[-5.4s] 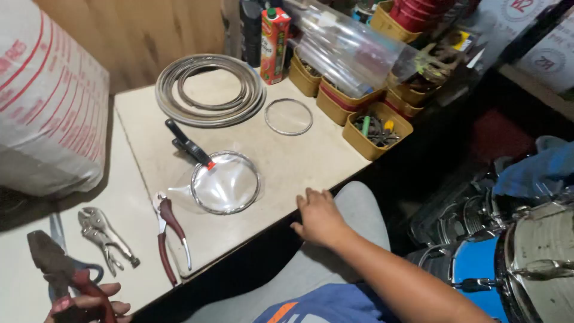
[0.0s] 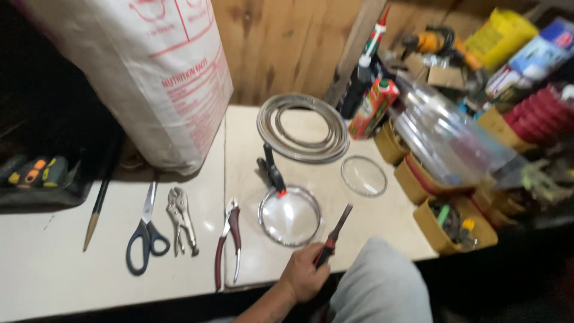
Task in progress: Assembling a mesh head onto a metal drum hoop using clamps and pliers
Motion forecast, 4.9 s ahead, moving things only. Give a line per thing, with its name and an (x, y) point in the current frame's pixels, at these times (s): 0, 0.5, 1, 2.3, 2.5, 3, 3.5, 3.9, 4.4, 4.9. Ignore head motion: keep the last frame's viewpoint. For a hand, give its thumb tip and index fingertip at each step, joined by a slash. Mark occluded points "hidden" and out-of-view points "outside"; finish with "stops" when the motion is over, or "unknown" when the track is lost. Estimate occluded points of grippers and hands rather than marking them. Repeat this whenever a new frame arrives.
metal drum hoop with clear film and spring clamp: (290, 215) (290, 215) (286, 218) (290, 230) (290, 230) (291, 227) stops
red-handled combination pliers: (331, 240) (298, 298) (226, 311) (265, 300) (268, 298) (279, 293) (280, 281) (291, 279) (294, 277) (295, 277)
left hand: (325, 264)/(331, 254) (289, 322)/(302, 303) outside/(235, 320) outside outside outside outside/(282, 317) outside/(298, 311) outside/(304, 320) outside/(302, 322)

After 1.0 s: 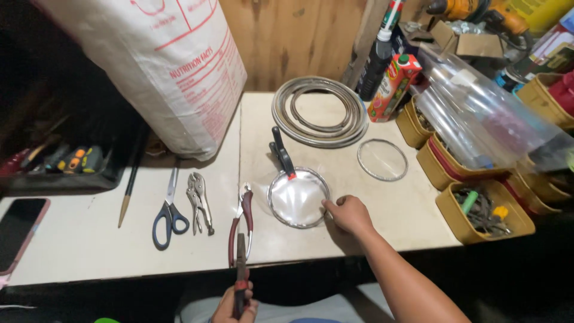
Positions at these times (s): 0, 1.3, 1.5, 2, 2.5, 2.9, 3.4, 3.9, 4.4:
metal drum hoop with clear film and spring clamp: (299, 197) (303, 208) (302, 208) (303, 205) stops
red-handled combination pliers: (240, 278) (272, 270) (276, 269) (285, 266) (285, 256) (295, 255) stops
left hand: (252, 303)/(251, 288) (271, 307)/(277, 306) (271, 308)/(280, 299) (278, 309)/(290, 299) (280, 301)/(292, 287) (296, 299)/(308, 283) (302, 294)/(311, 291) stops
right hand: (324, 201)/(339, 216) (306, 237)/(315, 231) (301, 238)/(312, 235) (302, 232)/(320, 230) (302, 225)/(321, 228) (302, 224)/(320, 228) (302, 223)/(320, 228) (303, 223)/(321, 227) (309, 235)/(318, 230)

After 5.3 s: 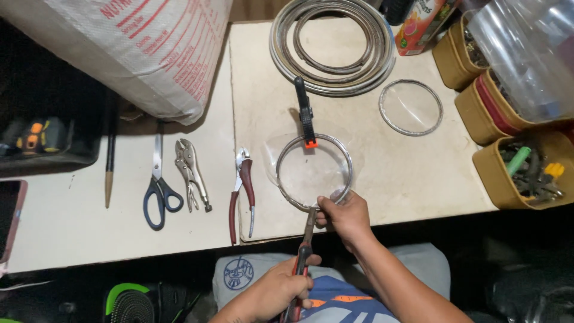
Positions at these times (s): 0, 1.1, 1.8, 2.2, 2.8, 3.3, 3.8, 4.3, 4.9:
metal drum hoop with clear film and spring clamp: (314, 172) (309, 185) (317, 196) (320, 175) stops
red-handled combination pliers: (305, 249) (142, 211) stops
silver locking pliers: (190, 172) (188, 175) (133, 202) (150, 257) (247, 301) (320, 247) stops
left hand: (307, 284)/(321, 264) (196, 198)/(200, 197) (148, 227)/(140, 227) (165, 279)/(161, 256) (242, 307)/(275, 305) (327, 285)/(328, 249) (330, 276)/(331, 257) (329, 274)/(331, 256) (327, 274)/(328, 260)
right hand: (318, 198)/(327, 202) (311, 217)/(324, 213) (317, 232)/(333, 227) (320, 208)/(338, 205) (323, 201)/(334, 199) (323, 201)/(331, 205) (323, 201)/(330, 205) (324, 202)/(333, 204) (324, 202)/(336, 204)

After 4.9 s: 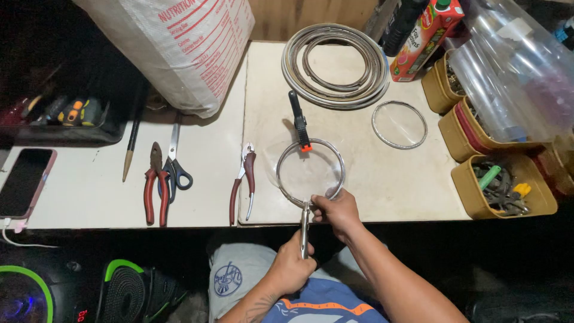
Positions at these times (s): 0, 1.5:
right hand: (311, 197)/(321, 199) (322, 259)/(330, 232)

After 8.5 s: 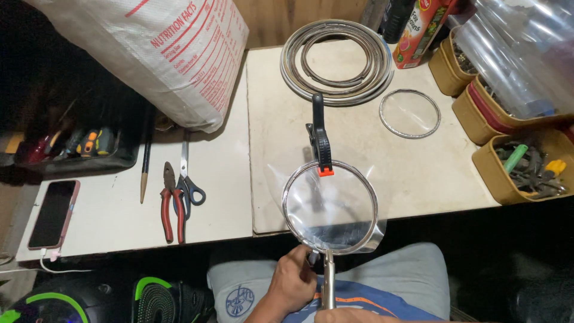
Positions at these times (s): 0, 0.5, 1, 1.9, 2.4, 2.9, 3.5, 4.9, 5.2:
maroon-handled slip-joint pliers: (311, 261) (312, 262) (304, 252) (292, 259) (291, 256) (289, 257) stops
left hand: (308, 272)/(315, 256) (306, 269)/(316, 261) (305, 272)/(306, 266) (289, 277)/(290, 276) (284, 276)/(289, 272) (283, 274)/(287, 273) (279, 286)/(281, 286) (276, 285)/(278, 287) (284, 277)/(286, 271)

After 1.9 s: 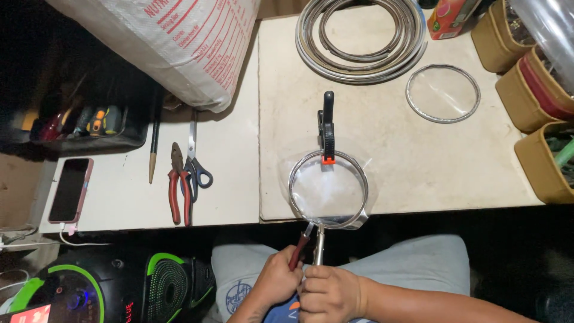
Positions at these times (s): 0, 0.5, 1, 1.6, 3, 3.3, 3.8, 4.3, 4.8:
metal drum hoop with clear film and spring clamp: (328, 188) (327, 188) (327, 188) (327, 190) (328, 190) (325, 191) (320, 202) stops
silver locking pliers: (318, 252) (320, 252) (317, 251) (316, 251) (315, 252) (316, 254) (318, 267) (318, 265) (313, 267)
left hand: (296, 266)/(297, 266) (292, 266)/(297, 261) (290, 263)/(294, 262) (286, 276)/(288, 276) (282, 275)/(284, 277) (291, 267)/(294, 261) (288, 264)/(288, 259) (290, 263)/(290, 262) (298, 262)/(301, 256)
right hand: (298, 312)/(309, 311) (300, 309)/(309, 311) (298, 307)/(309, 310) (294, 308)/(306, 310) (294, 308)/(308, 311) (297, 313)/(303, 314) (310, 319)/(303, 319) (302, 317)/(299, 317) (299, 321)/(291, 319)

